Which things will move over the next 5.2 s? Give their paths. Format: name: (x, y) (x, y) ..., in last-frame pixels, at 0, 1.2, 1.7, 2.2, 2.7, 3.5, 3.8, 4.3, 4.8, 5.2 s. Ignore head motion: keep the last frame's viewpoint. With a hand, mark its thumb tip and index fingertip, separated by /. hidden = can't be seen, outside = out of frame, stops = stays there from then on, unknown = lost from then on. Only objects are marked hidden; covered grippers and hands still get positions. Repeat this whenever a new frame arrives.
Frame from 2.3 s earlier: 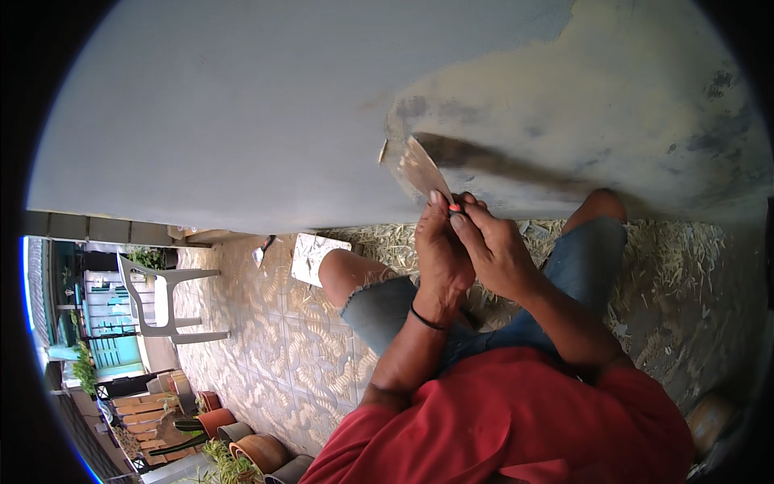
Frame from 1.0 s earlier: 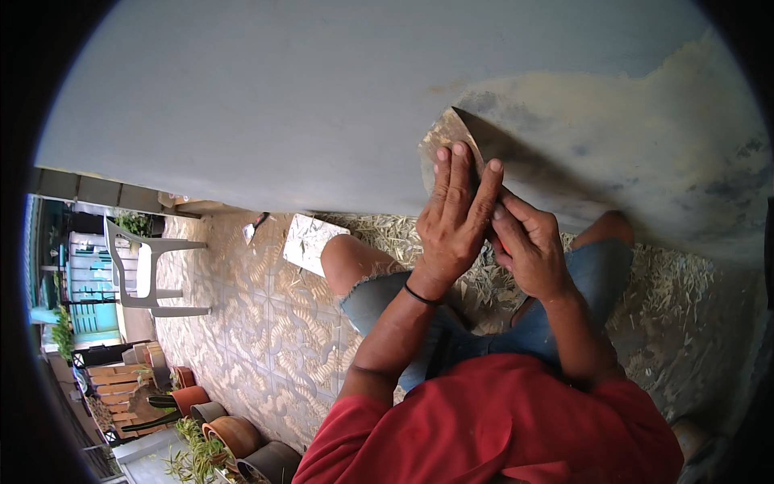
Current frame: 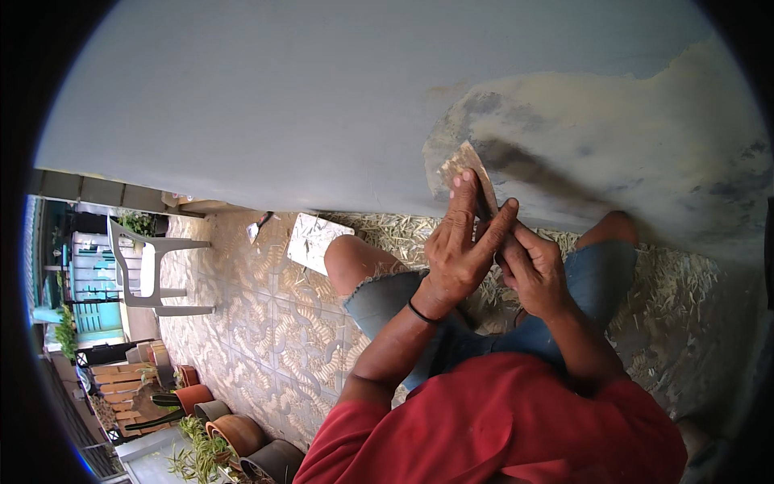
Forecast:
wide metal scraper with red and black handle: (476, 186) (464, 203) (478, 203) (497, 152) (489, 155) (615, 161) (628, 141) (628, 134) (633, 137) (641, 145)
left hand: (485, 217)/(509, 196) (472, 231)/(491, 207) (471, 241)/(487, 213) (487, 213)/(505, 169) (489, 219)/(497, 169) (580, 230)/(617, 191) (596, 217)/(636, 174) (592, 217)/(636, 163) (598, 225)/(644, 170) (602, 234)/(650, 178)
right hand: (503, 236)/(488, 228) (488, 240)/(480, 230) (497, 244)/(485, 231) (529, 205)/(506, 179) (519, 208)/(499, 184) (635, 223)/(605, 192) (654, 213)/(625, 185) (654, 204)/(627, 173) (660, 205)/(632, 175) (665, 205)/(638, 173)

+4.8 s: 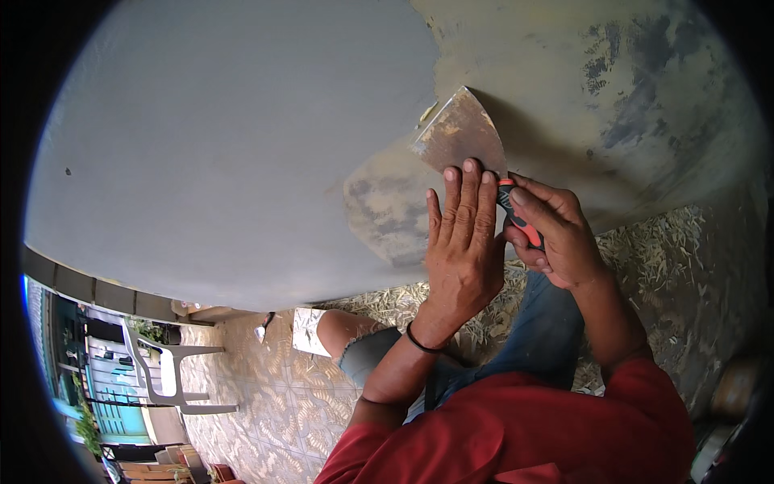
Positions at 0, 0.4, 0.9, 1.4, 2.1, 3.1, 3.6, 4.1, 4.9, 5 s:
wide metal scraper with red and black handle: (476, 152) (487, 154) (472, 145) (441, 128) (459, 167) (457, 165) (459, 164) (446, 158) (442, 155) (448, 162)
left hand: (494, 232)/(491, 172) (502, 238)/(498, 174) (491, 222)/(486, 161) (483, 215)/(463, 151) (476, 241)/(467, 190) (476, 239)/(468, 186) (480, 236)/(467, 181) (468, 234)/(459, 178) (466, 231)/(461, 175) (474, 236)/(471, 183)
right hand: (517, 189)/(490, 181) (522, 186)/(495, 177) (516, 181)/(487, 173) (496, 166)/(467, 161) (491, 209)/(467, 193) (492, 211)/(465, 193) (491, 205)/(465, 188) (482, 202)/(453, 187) (483, 199)/(457, 184) (486, 204)/(460, 188)

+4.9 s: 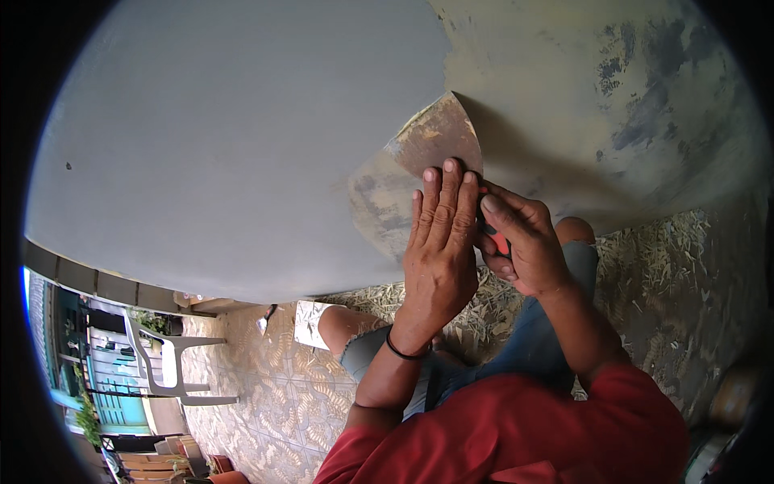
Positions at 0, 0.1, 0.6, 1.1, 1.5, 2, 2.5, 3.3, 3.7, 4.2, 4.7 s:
wide metal scraper with red and black handle: (450, 154) (456, 162) (474, 162) (469, 190) (439, 174) (439, 178) (444, 194) (427, 201) (386, 163) (453, 164) (462, 167)
left hand: (472, 232)/(468, 175) (480, 237)/(479, 183) (479, 234)/(483, 177) (480, 260)/(481, 210) (456, 241)/(453, 194) (456, 248)/(454, 200) (451, 255)/(449, 209) (438, 264)/(435, 215) (426, 242)/(405, 187) (476, 244)/(470, 188) (481, 241)/(478, 185)
right hand: (491, 200)/(464, 184) (494, 205)/(467, 188) (506, 200)/(476, 184) (500, 228)/(479, 214) (472, 213)/(450, 197) (471, 220)/(448, 203) (465, 228)/(445, 211) (451, 238)/(434, 220) (427, 212)/(404, 195) (486, 209)/(461, 193) (495, 208)/(467, 190)

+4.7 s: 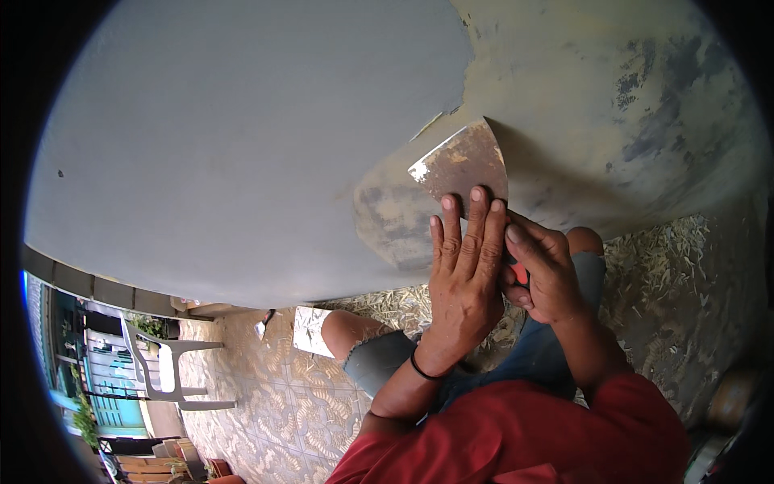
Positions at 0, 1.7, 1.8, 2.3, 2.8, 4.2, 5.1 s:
wide metal scraper with red and black handle: (476, 179) (436, 167) (428, 169) (449, 188) (450, 190) (490, 299) (491, 303)
left hand: (492, 254)/(493, 199) (479, 258)/(474, 200) (460, 255)/(453, 197) (463, 262)/(470, 210) (460, 258)/(460, 205) (479, 327)/(475, 318) (316, 337)/(317, 333)
right hand: (510, 224)/(481, 203) (482, 217)/(454, 196) (474, 221)/(445, 197) (483, 230)/(457, 211) (476, 227)/(451, 206) (497, 319)/(503, 326) (498, 323)/(505, 331)

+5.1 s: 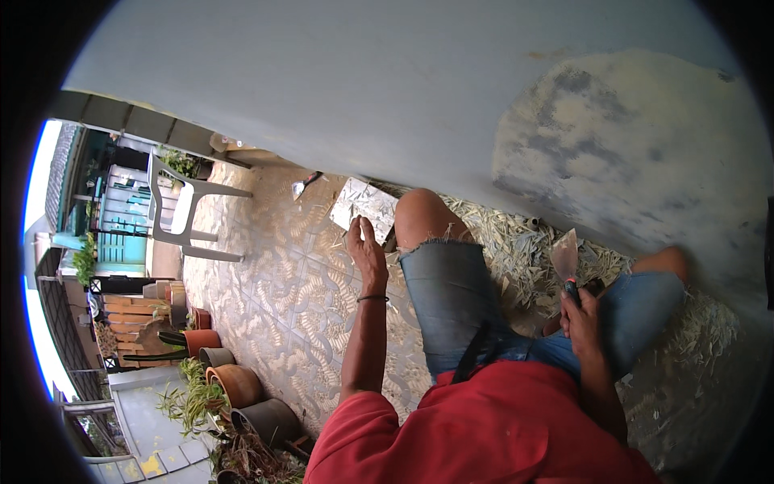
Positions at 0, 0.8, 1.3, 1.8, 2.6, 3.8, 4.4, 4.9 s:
wide metal scraper with red and black handle: (567, 267) (566, 258) (560, 260) (562, 260) (557, 258) (615, 238) hidden hidden
left hand: (364, 217)/(365, 213) (573, 157)/(542, 89) (553, 167)/(512, 118) (548, 159)/(496, 114) (685, 133)/(682, 44) (661, 87)/(678, 24) unknown
right hand: (564, 292)/(566, 303) (566, 285)/(560, 297) (560, 290)/(556, 303) (561, 291)/(556, 302) (553, 286)/(549, 301) (615, 282)/(608, 268) unknown

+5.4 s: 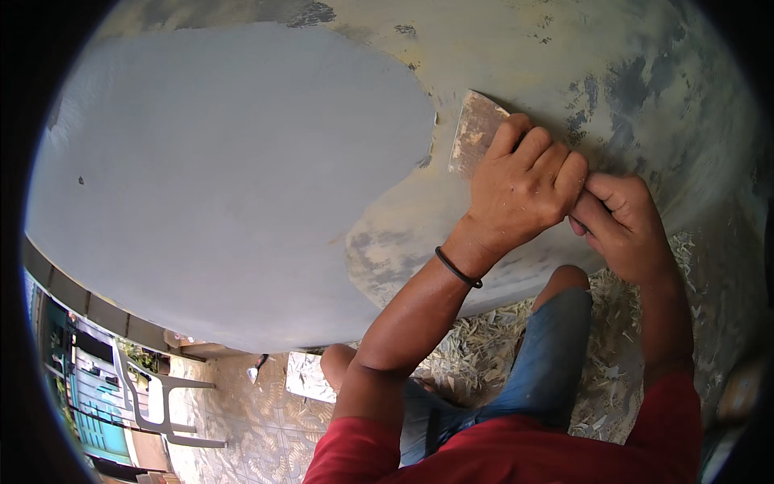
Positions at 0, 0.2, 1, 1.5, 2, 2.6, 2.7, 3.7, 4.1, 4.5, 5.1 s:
wide metal scraper with red and black handle: (502, 149) (482, 140) (493, 154) (391, 175) (471, 193) (466, 179) (466, 178) (450, 214) (449, 203) (424, 185) (428, 216)
left hand: (552, 163)/(551, 163) (549, 159)/(547, 160) (547, 165)/(546, 170) (465, 179)/(467, 165) (506, 226)/(502, 225) (515, 209)/(510, 205) (517, 200)/(512, 197) (479, 245)/(480, 243) (483, 235)/(479, 235) (480, 195)/(478, 197) (455, 250)/(457, 250)
right hand: (566, 194)/(574, 214) (565, 189)/(575, 211) (559, 194)/(571, 219) (468, 211)/(484, 209) (507, 250)/(503, 259) (517, 238)/(520, 251) (523, 229)/(524, 239) (485, 267)/(483, 276) (483, 263)/(480, 270) (485, 231)/(491, 231) (458, 274)/(455, 281)

